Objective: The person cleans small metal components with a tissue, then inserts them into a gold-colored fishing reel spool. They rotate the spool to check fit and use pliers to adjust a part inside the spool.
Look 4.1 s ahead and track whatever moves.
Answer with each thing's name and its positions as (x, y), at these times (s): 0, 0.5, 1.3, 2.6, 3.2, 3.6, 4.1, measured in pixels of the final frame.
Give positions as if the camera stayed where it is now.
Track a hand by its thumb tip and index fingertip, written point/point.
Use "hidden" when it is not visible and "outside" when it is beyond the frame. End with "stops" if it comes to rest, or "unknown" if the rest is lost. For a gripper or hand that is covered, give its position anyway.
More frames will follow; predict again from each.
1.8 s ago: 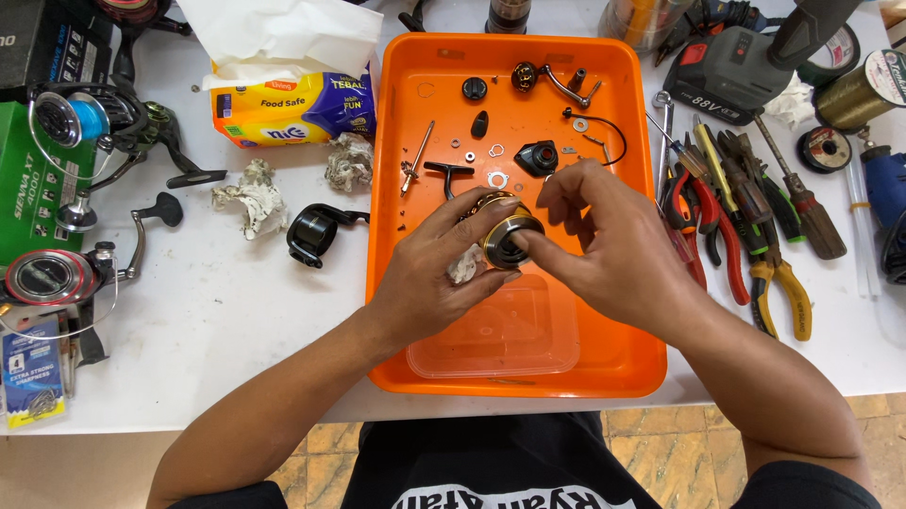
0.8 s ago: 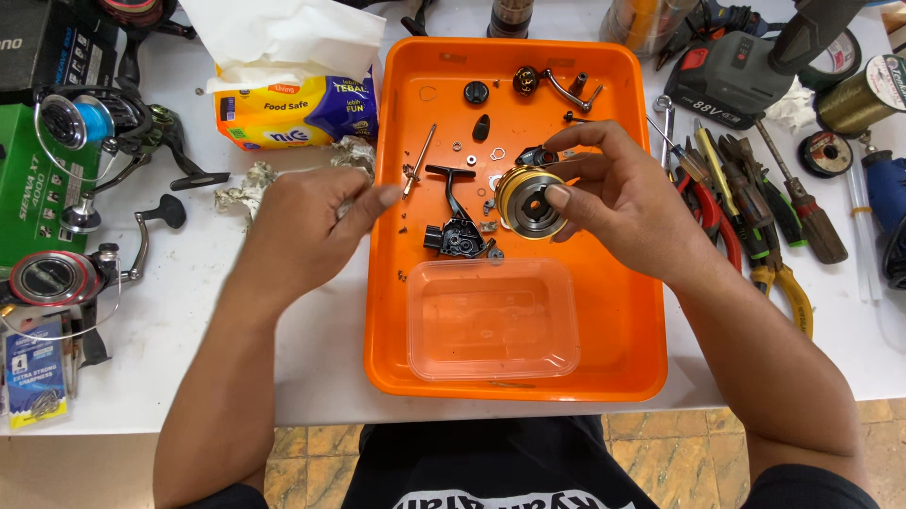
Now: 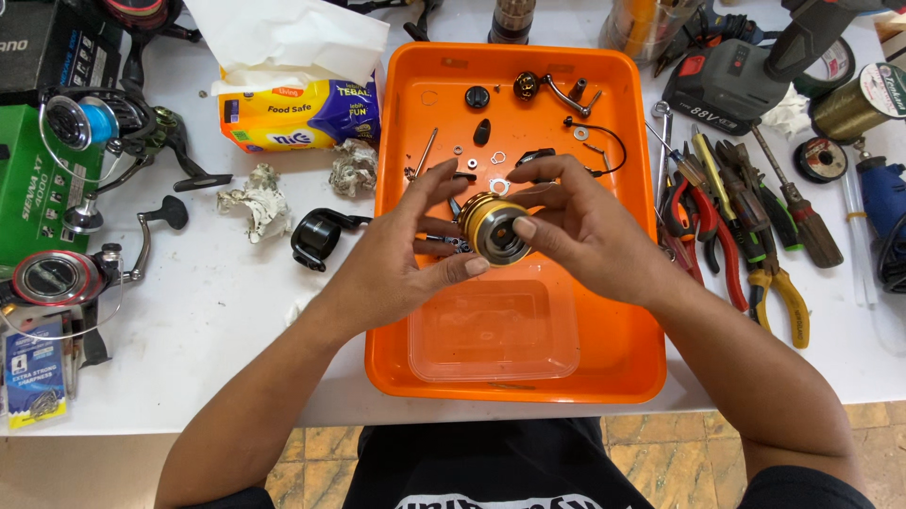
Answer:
gold fishing reel spool: (494, 229) (488, 228) (441, 174) (459, 190) stops
left hand: (488, 264)/(456, 160) (487, 259)/(487, 200) (429, 191)/(432, 155) (451, 205)/(452, 168) stops
right hand: (520, 224)/(513, 181) (510, 231)/(512, 186) (592, 131)/(599, 115) (589, 128)/(597, 125) (575, 131)/(596, 124) (594, 123)/(599, 131) (590, 131)/(606, 129)

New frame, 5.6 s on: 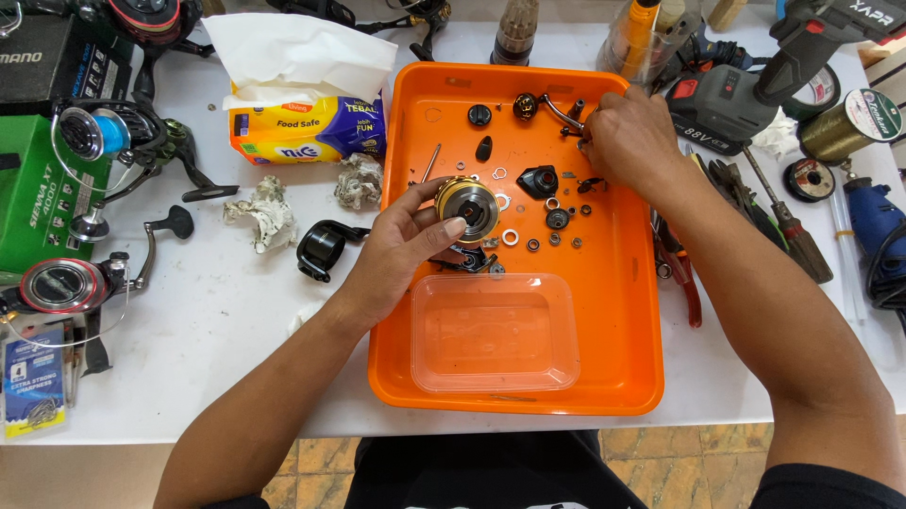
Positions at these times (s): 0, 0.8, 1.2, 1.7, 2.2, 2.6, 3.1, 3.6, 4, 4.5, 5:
gold fishing reel spool: (466, 208) (466, 209) (466, 210) (472, 210) (474, 213) (478, 215) (481, 217) (486, 223) (478, 218) (474, 209) (447, 190)
flat silver washer: hidden hidden (528, 180) (507, 205) (499, 214) (493, 221) (486, 229) (494, 240) (479, 222) (478, 217) (451, 189)
left hand: (458, 223)/(460, 185) (459, 224)/(461, 186) (461, 226)/(459, 181) (471, 231)/(464, 181) (480, 241)/(470, 181) (478, 241)/(468, 181) (482, 247)/(473, 179) (491, 261)/(480, 186) (472, 235)/(471, 181) (468, 228)/(464, 177) (438, 203)/(435, 167)
right hand: (582, 145)/(597, 137) (588, 133)/(584, 124) (537, 183)/(538, 181) (522, 212)/(522, 197) (498, 219)/(496, 223) (499, 216)/(495, 227) (497, 245)/(497, 173) (500, 238)/(498, 180) (504, 226)/(507, 167) (518, 241)/(492, 245) (525, 226)/(510, 217)

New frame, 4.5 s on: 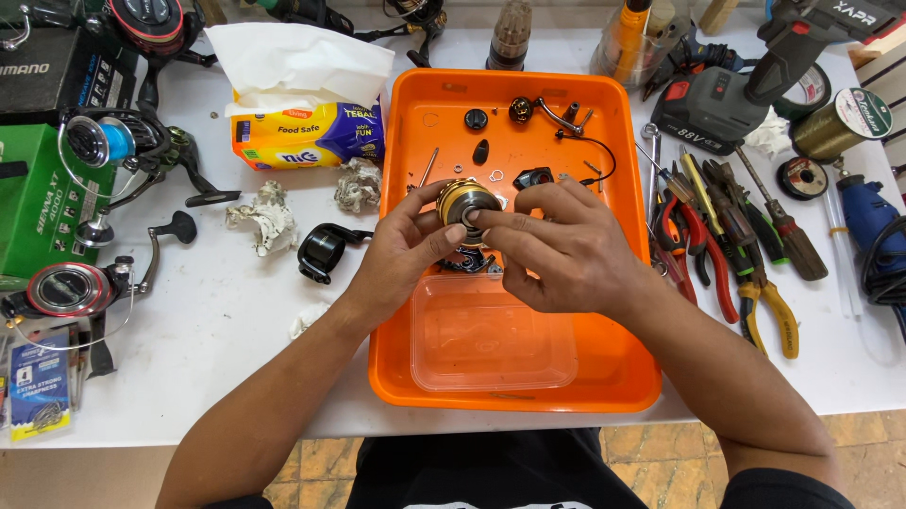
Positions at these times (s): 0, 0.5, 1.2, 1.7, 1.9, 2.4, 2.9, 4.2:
gold fishing reel spool: (469, 208) (442, 190) (385, 150) (362, 145) (366, 144) (477, 219) (597, 287) (585, 294)
flat silver washer: (473, 216) (447, 190) (386, 151) (359, 146) (365, 144) hidden hidden (573, 281)
left hand: (464, 228)/(460, 179) (434, 204)/(432, 170) (376, 164)/(376, 141) (349, 157)/(358, 135) (357, 154)/(363, 136) (452, 234)/(451, 176) (410, 190)/(434, 172) (337, 152)/(341, 140)
right hand: (513, 240)/(487, 244) (519, 224)/(504, 216) (539, 144)/(532, 128) (438, 111)/(441, 97) (442, 133)/(383, 81) (487, 238)/(468, 190) (607, 312)/(588, 263) (434, 119)/(435, 111)

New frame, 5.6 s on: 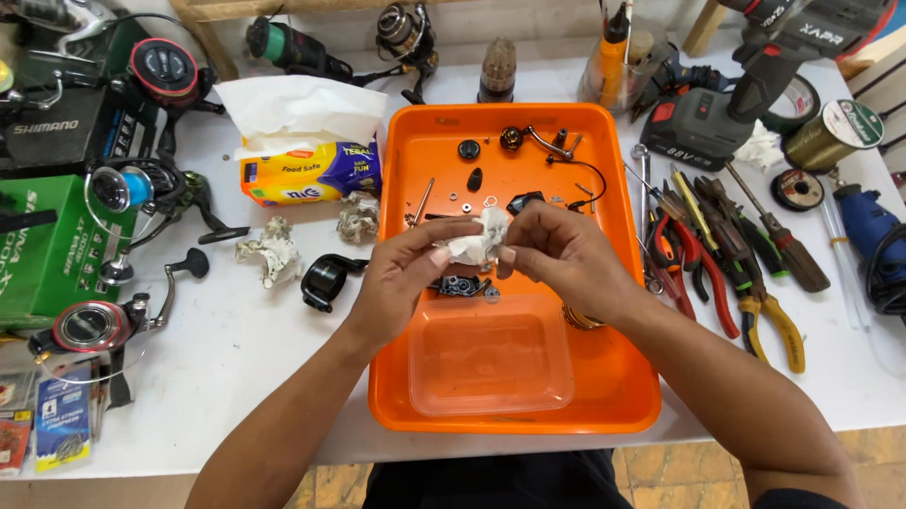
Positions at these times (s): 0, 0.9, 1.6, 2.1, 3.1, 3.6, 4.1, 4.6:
crumpled white tissue: (478, 240) (471, 255) (471, 250) (475, 256) (506, 257) (507, 259) (513, 259) (512, 268)
left hand: (453, 254)/(483, 227) (475, 261)/(457, 234) (471, 257)/(477, 245) (470, 252)/(474, 248) (487, 263)/(489, 261) (475, 254)/(480, 260) (487, 272)/(488, 270) (489, 270)/(488, 262)
right hand: (500, 252)/(502, 250) (494, 254)/(487, 250) (496, 256)/(496, 252) (490, 265)/(471, 232) (502, 262)/(497, 254) (492, 268)/(488, 264) (498, 268)/(498, 260) (496, 275)/(497, 272)

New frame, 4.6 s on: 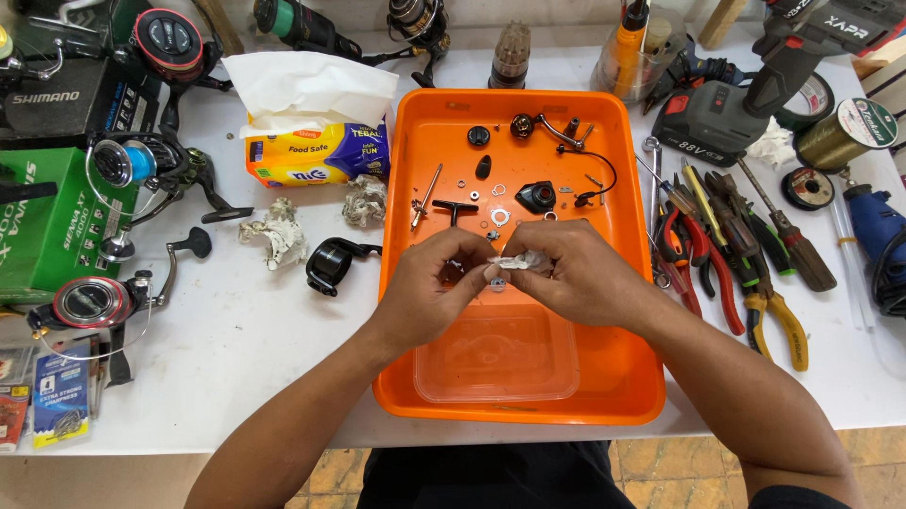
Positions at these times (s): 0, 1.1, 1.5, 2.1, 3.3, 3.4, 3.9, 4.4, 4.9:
crumpled white tissue: (520, 263) (520, 239) (509, 250) (507, 248) (525, 220) (529, 223) (514, 232) (485, 158) hidden
left hand: (496, 265)/(495, 257) (489, 262)/(486, 262) (489, 256)/(486, 259) (495, 267)/(487, 268) (483, 254)/(478, 253) (489, 257)/(487, 256) (491, 270)/(490, 267) (435, 213)/(430, 215) (303, 153)/(296, 161)
right hand: (502, 270)/(503, 267) (514, 254)/(511, 237) (498, 269)/(494, 259) (504, 256)/(500, 253) (516, 233)/(514, 216) (520, 230)/(516, 209) (517, 232)/(501, 226) (494, 156)/(496, 146) (348, 305)/(330, 287)

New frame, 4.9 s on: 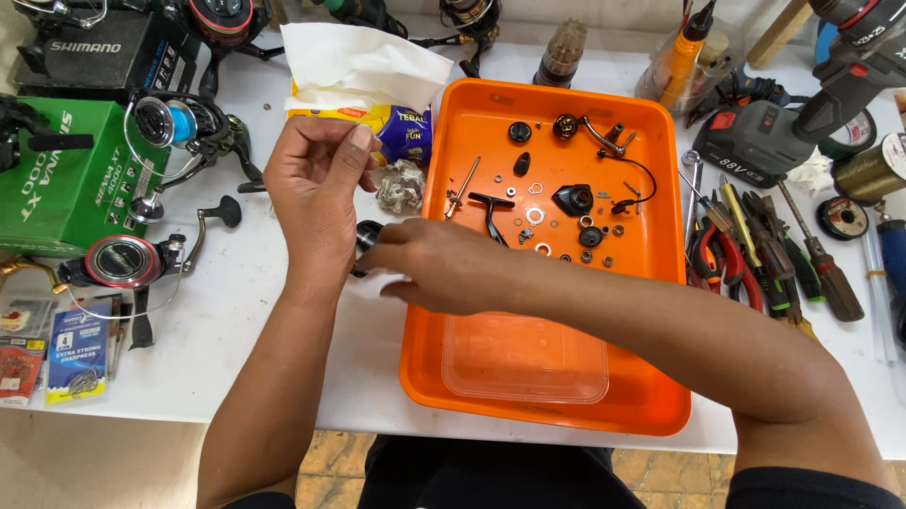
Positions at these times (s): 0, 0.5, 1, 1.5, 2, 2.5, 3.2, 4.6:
gold fishing reel spool: (632, 312) (632, 312) (632, 312) (632, 312) (632, 312) (639, 303) (593, 241) (522, 251)
flat silver washer: (641, 304) (641, 304) (641, 304) (641, 304) (641, 304) (640, 304) (583, 241) hidden
thin wire retaining clip: hidden (506, 211) (551, 235) (561, 220) (578, 220) (607, 211) (658, 196) hidden
left hand: (364, 129)/(354, 136) (493, 211)/(487, 210) (538, 239)/(542, 241) (529, 252)/(529, 248) (562, 275)/(553, 234) (631, 337)/(637, 274) (600, 277)/(586, 215) (533, 273)/(540, 221)
right hand: (385, 288)/(368, 268) (526, 217)/(521, 195) (566, 234)/(560, 232) (572, 223)/(561, 220) (585, 225)/(582, 218) (642, 200)/(640, 191) (676, 186)/(675, 191) (547, 259)/(546, 264)

